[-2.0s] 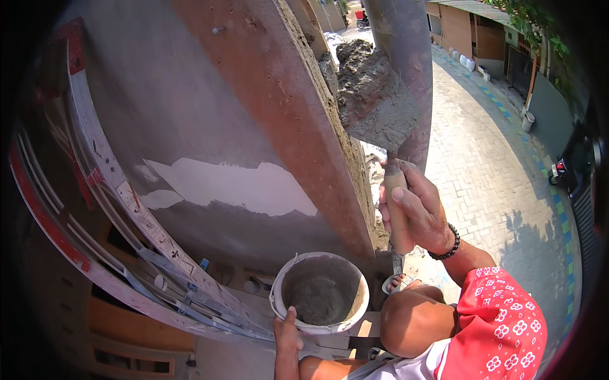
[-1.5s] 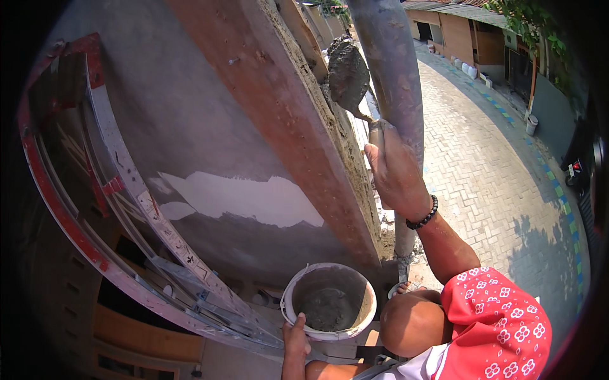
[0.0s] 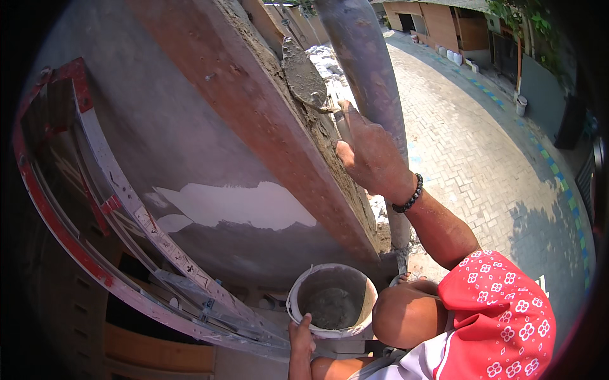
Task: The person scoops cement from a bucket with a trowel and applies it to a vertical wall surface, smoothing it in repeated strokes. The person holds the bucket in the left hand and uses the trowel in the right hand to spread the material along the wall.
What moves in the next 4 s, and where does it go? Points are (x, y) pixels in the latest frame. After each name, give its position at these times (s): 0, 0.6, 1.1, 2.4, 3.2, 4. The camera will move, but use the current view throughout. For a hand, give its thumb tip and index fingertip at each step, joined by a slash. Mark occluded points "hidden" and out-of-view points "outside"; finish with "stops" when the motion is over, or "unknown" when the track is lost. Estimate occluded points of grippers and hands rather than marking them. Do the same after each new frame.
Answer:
wooden-handled metal trowel: (308, 84) (343, 179) (335, 138) (302, 131) (339, 188) (325, 171)
right hand: (348, 146)/(349, 109) (371, 227)/(374, 195) (360, 188)/(358, 161) (362, 192)/(348, 153) (376, 230)/(369, 196) (370, 219)/(358, 182)

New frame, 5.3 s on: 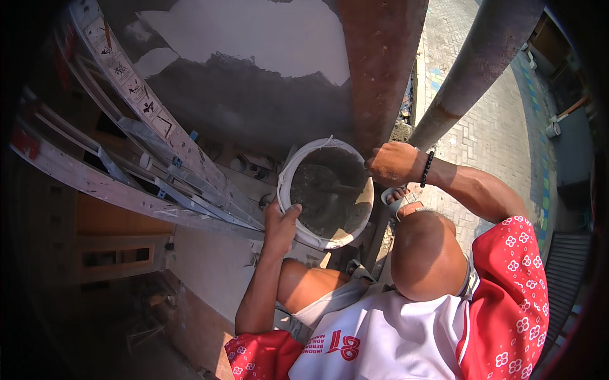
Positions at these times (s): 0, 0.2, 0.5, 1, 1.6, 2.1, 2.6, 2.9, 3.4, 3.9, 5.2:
wooden-handled metal trowel: (341, 193) (337, 201) (340, 221) (346, 201) (446, 52) (413, 46) (429, 4) (417, 32) (406, 92) (412, 37) (417, 46)
left hand: (299, 206)/(299, 193) (299, 208)/(300, 193) (302, 208)/(302, 196) (289, 198)/(287, 192) (292, 200)/(290, 190) (293, 199)/(291, 188) (295, 198)/(293, 187) (293, 199)/(291, 191) (294, 198)/(292, 189) (295, 198)/(293, 189) (291, 201)/(289, 196)
right hand: (379, 175)/(382, 171) (370, 185)/(371, 180) (369, 207)/(376, 202) (386, 205)/(390, 212) (446, 128)/(444, 102) (428, 124)/(445, 88) (442, 93)/(464, 60) (444, 112)/(455, 75) (413, 155)/(425, 122) (425, 109)/(440, 82) (431, 116)/(432, 82)

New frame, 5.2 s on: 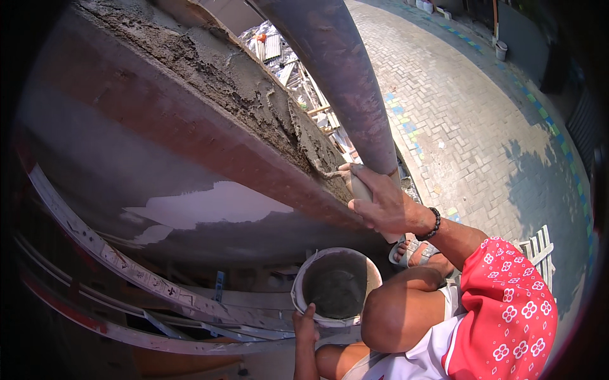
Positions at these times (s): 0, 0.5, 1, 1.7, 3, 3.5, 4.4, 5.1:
wooden-handled metal trowel: (314, 154) (335, 187) (285, 152) (301, 135) (319, 173) (319, 151) (336, 179) (364, 201)
right hand: (356, 204)/(345, 170) (373, 230)/(360, 190) (348, 205)/(329, 161) (353, 181)/(346, 147) (359, 218)/(347, 185) (356, 202)/(346, 169) (370, 217)/(365, 189) (398, 235)/(394, 223)

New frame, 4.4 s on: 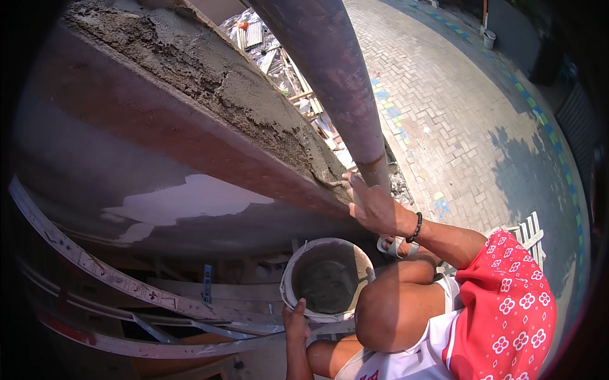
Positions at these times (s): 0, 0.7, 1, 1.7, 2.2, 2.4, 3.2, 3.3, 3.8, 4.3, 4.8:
wooden-handled metal trowel: (319, 166) (349, 189) (367, 185) (335, 284) (332, 294) (331, 293) (353, 183) (342, 159) (246, 46) (186, 19) outside
white plastic cement bucket: (327, 279) (326, 276) (322, 275) (324, 276) (320, 279) (318, 279) (322, 273) stops
left hand: (304, 300)/(299, 292) (301, 298)/(297, 291) (303, 296)/(301, 290) (306, 296)/(303, 288) (301, 296)/(299, 290) (293, 296)/(296, 291) (294, 292)/(297, 290) (293, 291)/(296, 288) stops
right hand: (356, 205)/(350, 176) (386, 223)/(382, 210) (401, 214)/(398, 201) (359, 273)/(361, 264) (362, 287)/(371, 284) (361, 286)/(370, 286) (419, 238)/(387, 228) (418, 230)/(381, 216) (337, 157)/(306, 132) (239, 96)/(229, 75) (221, 53)/(213, 15)

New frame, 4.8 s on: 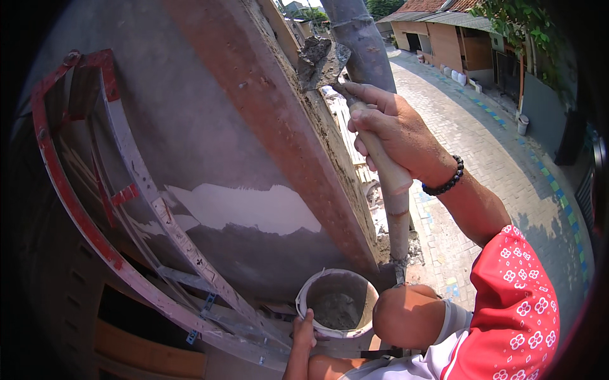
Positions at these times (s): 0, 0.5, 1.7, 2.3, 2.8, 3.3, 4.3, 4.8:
wooden-handled metal trowel: (328, 72) (301, 75) (316, 107) (347, 172) (301, 74) (312, 95) (336, 142) (317, 130)
right hand: (356, 122)/(345, 97) (335, 122)/(318, 93) (358, 152)/(339, 130) (372, 209)/(356, 179) (342, 113)/(312, 92) (361, 149)/(338, 122) (359, 184)/(343, 163) (361, 179)/(335, 151)

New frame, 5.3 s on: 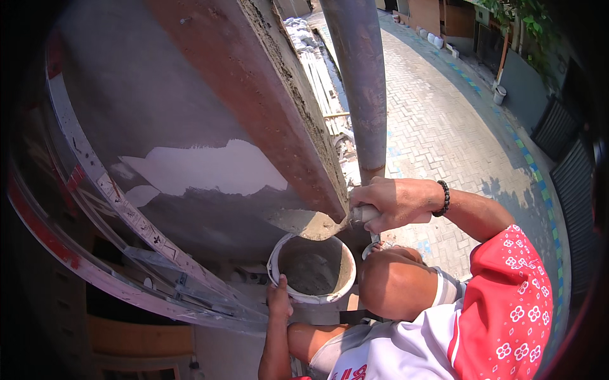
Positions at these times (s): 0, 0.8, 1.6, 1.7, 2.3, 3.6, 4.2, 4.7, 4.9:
wooden-handled metal trowel: (314, 225) (310, 255) (335, 281) (335, 282) (331, 281) (340, 278) (320, 268) (343, 224) (371, 161)
left hand: (281, 275)/(284, 274) (283, 285)/(285, 283) (293, 284)/(294, 279) (292, 285)/(294, 279) (288, 282)/(289, 280) (295, 278)/(295, 272) (281, 279)/(286, 274) (279, 277)/(286, 276) (283, 273)/(288, 273)
right hand: (374, 226)/(358, 211) (332, 243)/(335, 241) (355, 257)/(356, 256) (356, 261)/(356, 259) (361, 260)/(353, 258) (366, 262)/(359, 258) (360, 270)/(349, 262) (407, 245)/(381, 224) (436, 234)/(408, 198)

